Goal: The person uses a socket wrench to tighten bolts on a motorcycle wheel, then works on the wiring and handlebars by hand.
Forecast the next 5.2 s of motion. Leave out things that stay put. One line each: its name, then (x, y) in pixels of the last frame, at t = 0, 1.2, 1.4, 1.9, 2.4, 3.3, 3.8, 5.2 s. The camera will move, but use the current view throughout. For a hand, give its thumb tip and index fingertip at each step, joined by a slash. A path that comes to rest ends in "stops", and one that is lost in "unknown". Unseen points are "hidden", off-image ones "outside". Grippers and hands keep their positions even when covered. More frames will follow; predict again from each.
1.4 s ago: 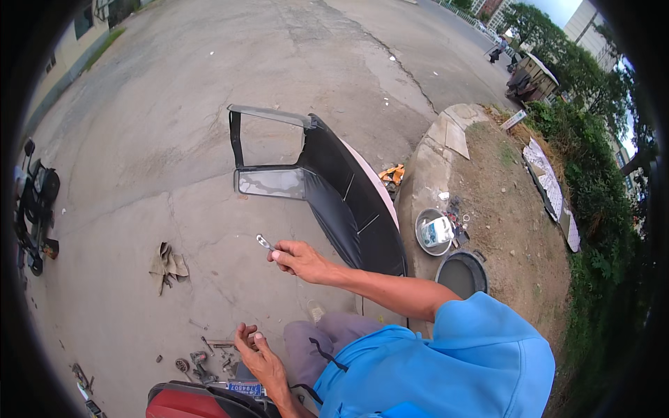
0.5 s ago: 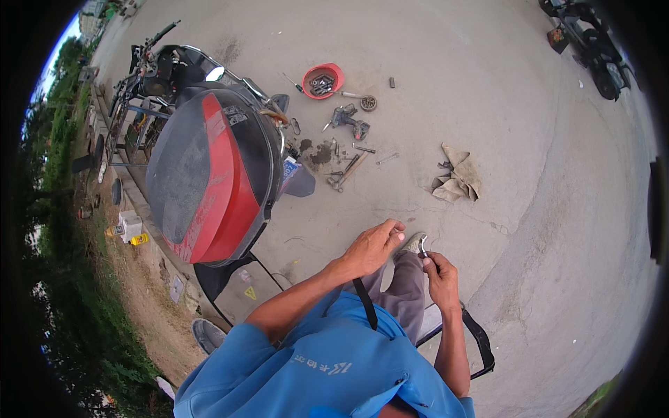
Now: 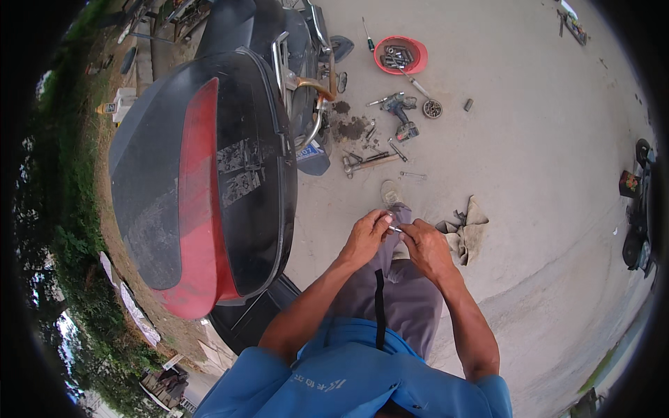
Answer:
L-shaped metal socket wrench: (395, 229) (337, 133) (336, 135) (335, 135) (330, 137) (330, 123) (347, 122) (338, 127)
left hand: (387, 219)/(391, 221) (347, 145)/(341, 143) (344, 147)/(335, 145) (342, 145)/(339, 148) (336, 143)/(337, 140) (348, 124)/(330, 123) (345, 131)/(341, 129) (341, 136)/(340, 132)
right hand: (404, 237)/(403, 232) (332, 123)/(332, 132) (330, 123)/(330, 133) (326, 125)/(328, 134) (323, 128)/(324, 136) (329, 126)/(333, 124) (344, 116)/(349, 117) (331, 121)/(332, 123)

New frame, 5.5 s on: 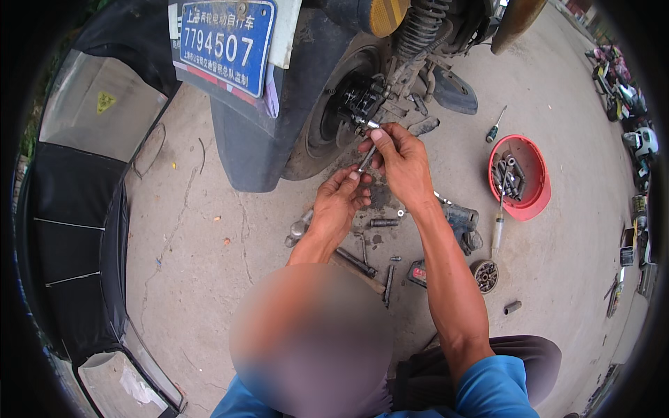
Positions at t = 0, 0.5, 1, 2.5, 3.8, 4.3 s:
L-shaped metal socket wrench: (369, 156) (369, 155) (369, 155) (370, 166) (352, 152) (346, 148)
left hand: (356, 174)/(362, 169) (356, 174)/(364, 168) (357, 174)/(363, 170) (349, 185)/(357, 182) (339, 178)/(336, 161) (331, 167)/(332, 148)
right hand: (376, 132)/(371, 137) (375, 132)/(370, 137) (375, 131)/(370, 137) (383, 134)/(382, 136) (370, 116)/(359, 135) (368, 117)/(354, 134)

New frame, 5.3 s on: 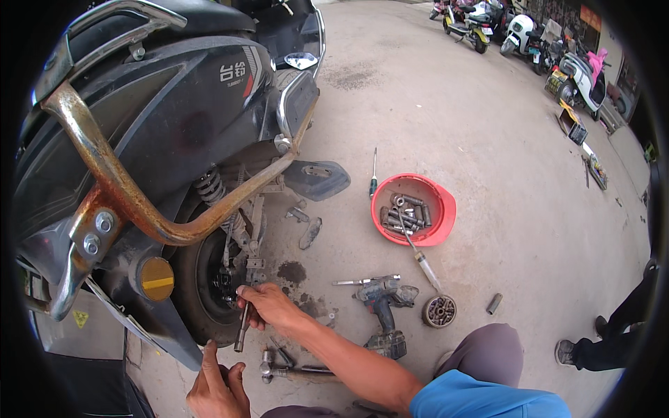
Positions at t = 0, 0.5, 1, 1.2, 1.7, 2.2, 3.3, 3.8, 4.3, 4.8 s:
L-shaped metal socket wrench: (244, 322) (314, 332) (399, 401) outside hidden hidden hidden hidden hidden hidden
left hand: (233, 364)/(210, 337) (323, 383)/(321, 369) outside outside unknown
right hand: (239, 288)/(242, 308) (308, 332)/(317, 337) (388, 396)/(392, 405) outside unknown

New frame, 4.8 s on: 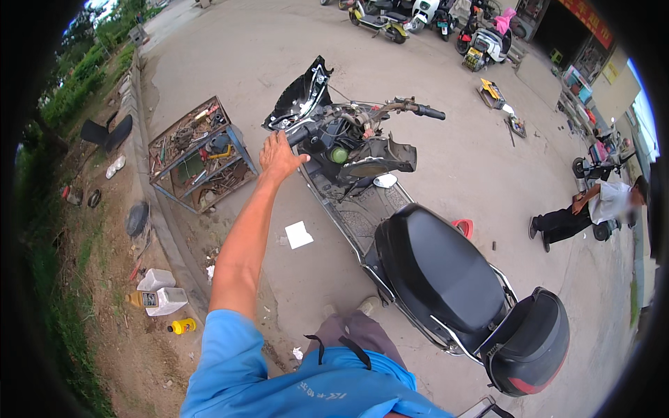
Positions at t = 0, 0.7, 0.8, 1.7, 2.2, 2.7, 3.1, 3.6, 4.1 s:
silver brake lever: (294, 125) (308, 121) (304, 125) hidden hidden hidden (298, 123) (306, 129) (305, 131)
left hand: (306, 160)/(281, 132) (300, 147)/(289, 135) (303, 150)/(289, 136) (410, 202)/(414, 181) (411, 200)/(412, 181) (336, 149)/(328, 137) (301, 148)/(286, 134) (307, 156)/(294, 138) (303, 157)/(289, 141)
right hand: (410, 356)/(410, 359) (382, 373)/(383, 373) (373, 374)/(374, 375) (284, 340)/(278, 339) (299, 355)/(293, 352) (307, 367)/(302, 367) (337, 368)/(331, 373) (357, 348)/(353, 352) (399, 260)/(396, 262)

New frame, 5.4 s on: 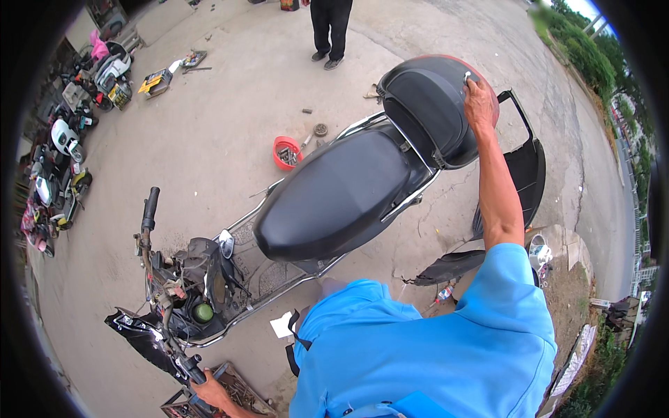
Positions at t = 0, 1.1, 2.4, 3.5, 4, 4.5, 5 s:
silver brake lever: (178, 374) (194, 359) (190, 360) hidden (191, 360) stops
left hand: (205, 371)/(193, 380) (215, 362)/(208, 372) (217, 360)/(195, 372) unknown
right hand: (464, 89)/(465, 85) (171, 338)/(160, 327) (176, 341)/(166, 327) (169, 331)/(163, 319) (159, 320)/(160, 316) (167, 321)/(167, 316) (173, 328)/(170, 316)

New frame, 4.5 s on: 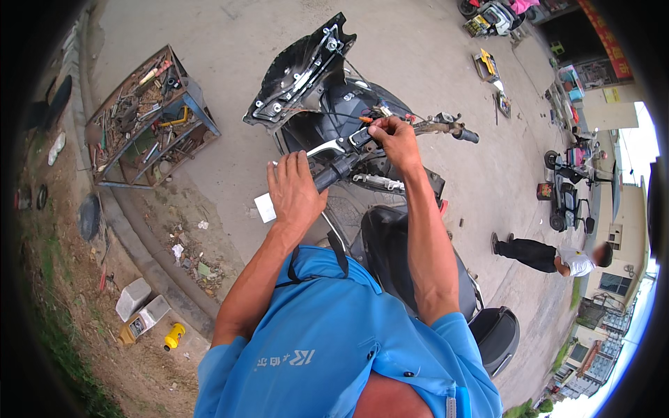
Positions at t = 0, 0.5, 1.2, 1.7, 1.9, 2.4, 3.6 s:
right hand: (369, 128)/(373, 129) (362, 136)/(370, 131) (361, 133)/(367, 127) (358, 131)/(366, 124) stops

